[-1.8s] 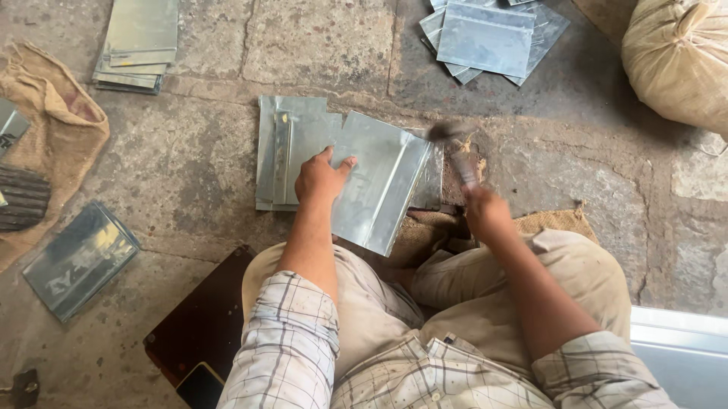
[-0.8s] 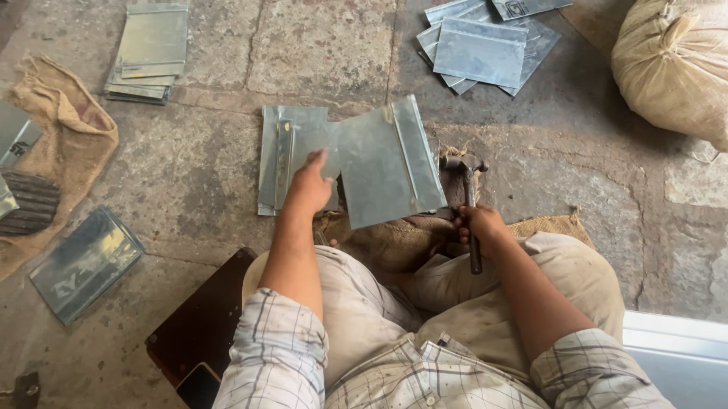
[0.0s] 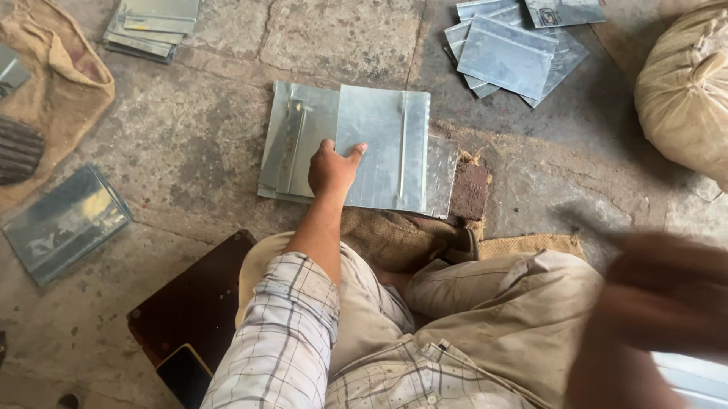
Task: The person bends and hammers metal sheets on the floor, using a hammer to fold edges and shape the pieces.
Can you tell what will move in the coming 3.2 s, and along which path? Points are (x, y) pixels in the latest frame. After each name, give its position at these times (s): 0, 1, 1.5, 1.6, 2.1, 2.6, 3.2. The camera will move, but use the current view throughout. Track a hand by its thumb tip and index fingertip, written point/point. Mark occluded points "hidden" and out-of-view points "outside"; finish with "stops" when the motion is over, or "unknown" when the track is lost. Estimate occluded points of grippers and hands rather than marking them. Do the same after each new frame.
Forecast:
ball-peen hammer: (637, 248) (493, 184) (463, 204) (522, 185) (457, 200) (463, 211) (522, 220)
right hand: (604, 272)/(609, 261) (487, 213)/(479, 233) (472, 229)/(467, 250) (506, 217)/(497, 231) (461, 219)/(462, 238) (450, 227)/(458, 242) (481, 220)/(475, 226)

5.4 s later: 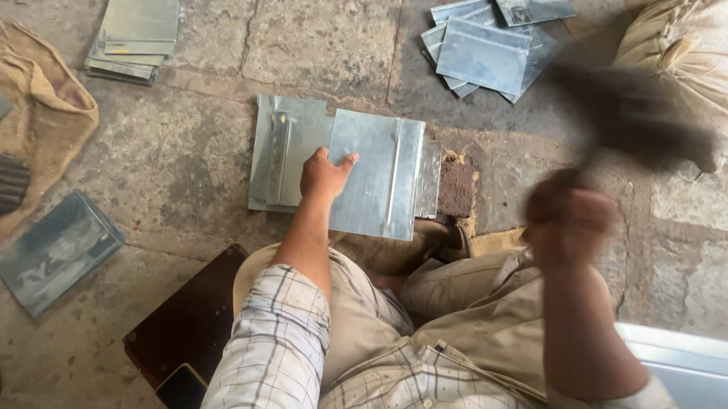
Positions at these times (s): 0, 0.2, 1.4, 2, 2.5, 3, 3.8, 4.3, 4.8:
ball-peen hammer: (597, 148) (628, 259) (674, 223) (669, 198) (527, 128) (439, 181) (538, 120) (455, 166) (460, 178)
galvanized metal sheet with folded edge: (374, 175) (374, 176) (371, 183) (371, 187) (371, 190) stops
right hand: (571, 201)/(551, 205) (566, 227)/(532, 209) (635, 237)/(584, 208) (624, 222)/(574, 197) (528, 166)/(512, 175) (455, 203)/(452, 226) (514, 169)/(519, 175) (466, 187)/(465, 206) (456, 189)/(460, 208)

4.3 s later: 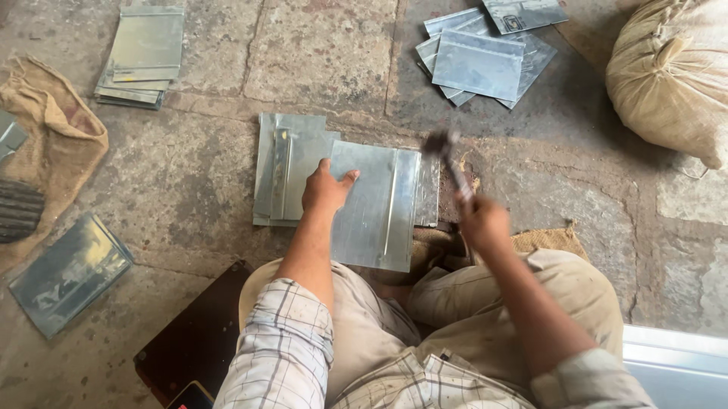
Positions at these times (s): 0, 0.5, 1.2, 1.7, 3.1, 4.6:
ball-peen hammer: (455, 174) (460, 186) (448, 173) (467, 179) (625, 160) (691, 206)
galvanized metal sheet with folded edge: (371, 206) (371, 205) (370, 206) (373, 206) (386, 207) (385, 196)
right hand: (466, 195)/(467, 213) (456, 197)/(462, 215) (449, 190)/(457, 212) (460, 184)/(454, 204) (618, 147)/(616, 131) (655, 214)/(605, 186)

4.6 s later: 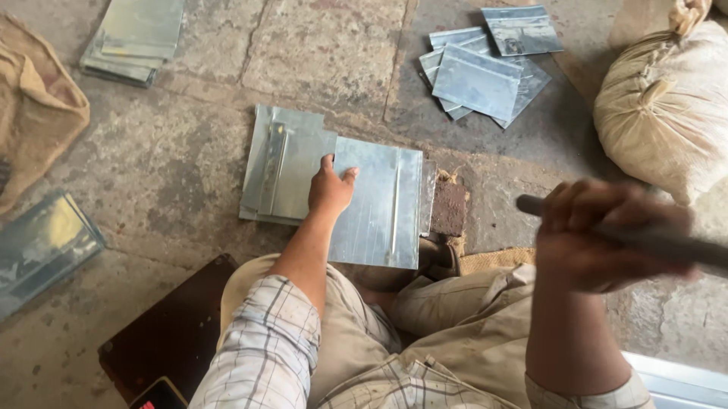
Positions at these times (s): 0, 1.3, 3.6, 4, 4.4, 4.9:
ball-peen hammer: (671, 244) (643, 226) (443, 189) (526, 230) (556, 164) (435, 200)
galvanized metal sheet with folded edge: (377, 202) (375, 196) (363, 185) (364, 182) (361, 179) (358, 178)
left hand: (356, 169)/(330, 156) (349, 163)/(326, 154) (326, 153)/(315, 161) (327, 150)/(317, 159) (321, 150)/(312, 157) (320, 149)/(310, 156)
right hand: (638, 248)/(594, 216) (627, 253)/(582, 225) (452, 226)/(456, 236) (487, 242)/(478, 250) (517, 214)/(513, 220) (449, 239)/(458, 246)

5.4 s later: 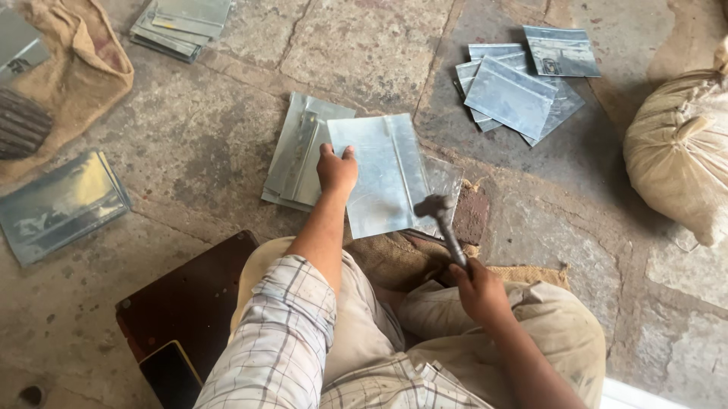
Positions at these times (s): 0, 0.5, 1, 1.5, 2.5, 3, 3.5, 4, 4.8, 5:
ball-peen hammer: (449, 239) (468, 245) (484, 240) (673, 271) (438, 223) (569, 241) (702, 238) (611, 148) (705, 235) (466, 211)
galvanized metal sheet with folded edge: (380, 175) (415, 177) (400, 187) (402, 170) (408, 176) (407, 180) (407, 184) (406, 190) (405, 196) (403, 195)
left hand: (350, 144)/(335, 146) (381, 157)/(376, 150) (357, 173)/(342, 168) (380, 167)/(353, 174) (385, 172)/(357, 173) (384, 174)/(357, 161) (385, 179)/(359, 161) (385, 185)/(355, 166) stops
right hand: (453, 268)/(460, 271) (463, 252)/(456, 256) (475, 248)/(472, 250) (684, 283)/(705, 274) (446, 251)/(450, 227) (524, 245)/(522, 239) (640, 239)/(620, 227) (624, 204)/(603, 220) (659, 228)/(672, 211) (479, 228)/(484, 223)

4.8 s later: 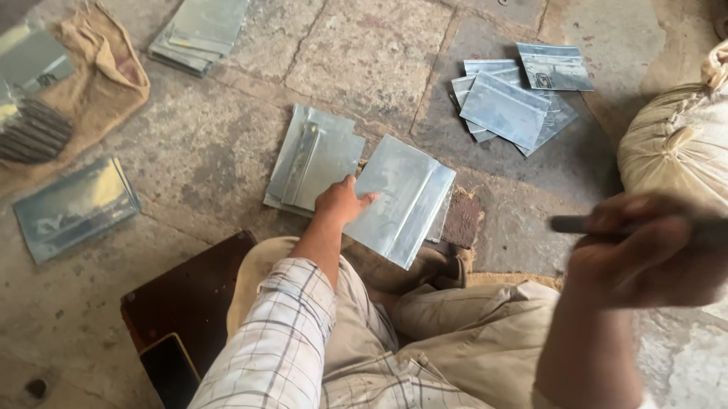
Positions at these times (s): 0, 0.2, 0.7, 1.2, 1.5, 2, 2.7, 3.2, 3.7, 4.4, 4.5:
ball-peen hammer: (671, 227) (457, 214) (636, 239) (613, 161) (439, 222) (598, 217) (482, 199) (444, 199) (466, 248) (463, 243) (462, 243)
galvanized metal sheet with folded edge: (399, 201) (398, 200) (385, 209) (375, 210) (377, 210) (374, 211) (375, 214) (372, 211) (375, 204) (496, 116) (496, 116)
left hand: (377, 197)/(350, 178) (379, 195)/(350, 177) (375, 211)/(354, 169) (367, 212)/(342, 174) (366, 214)/(341, 176) (366, 215)/(340, 175) (366, 216)/(341, 176) (365, 216)/(339, 177) (365, 196)/(351, 184) (432, 168)/(415, 150) (404, 166)/(390, 156)
right hand: (628, 222)/(641, 205) (469, 230)/(474, 226) (534, 232)/(532, 231) (561, 205)/(556, 203) (453, 228)/(453, 225) (524, 217)/(531, 208) (478, 208)/(480, 208) (446, 213)/(447, 208) (457, 251)/(454, 255) (444, 252)/(458, 245) (442, 253)/(458, 244)

